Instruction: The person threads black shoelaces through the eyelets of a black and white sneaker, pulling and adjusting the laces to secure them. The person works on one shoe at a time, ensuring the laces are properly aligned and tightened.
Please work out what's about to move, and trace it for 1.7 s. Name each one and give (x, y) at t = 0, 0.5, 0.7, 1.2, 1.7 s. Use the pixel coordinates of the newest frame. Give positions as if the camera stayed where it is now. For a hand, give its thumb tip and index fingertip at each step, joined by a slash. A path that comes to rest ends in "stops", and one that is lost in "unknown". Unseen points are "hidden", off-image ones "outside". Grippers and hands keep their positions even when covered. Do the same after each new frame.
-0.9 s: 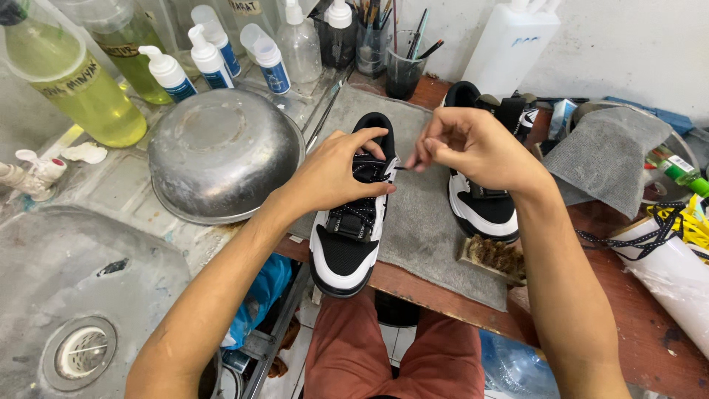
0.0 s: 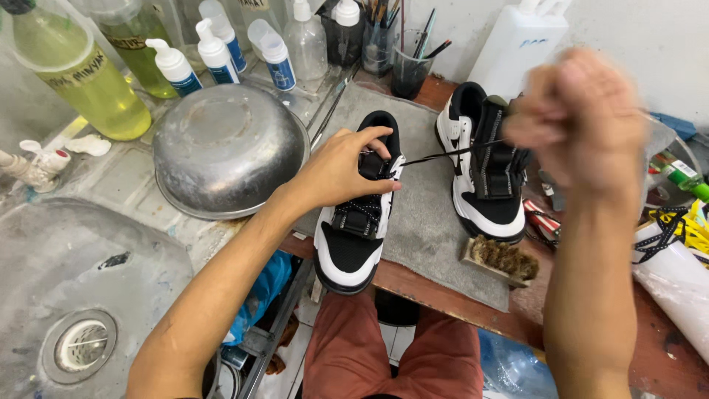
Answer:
black and white sneaker: (354, 216) (358, 207) (356, 210) (385, 207) (389, 206)
black speckled shoelace: (427, 158) (367, 191) (364, 191) (389, 191) (394, 191)
left hand: (398, 188)/(392, 132) (375, 146)/(379, 126) (377, 133)/(380, 124) (394, 128)/(399, 115) (378, 145)/(388, 130)
right hand: (559, 70)/(574, 109) (402, 184)/(408, 181) (405, 170)/(418, 184) (413, 160)/(424, 175) (404, 138)/(419, 142)

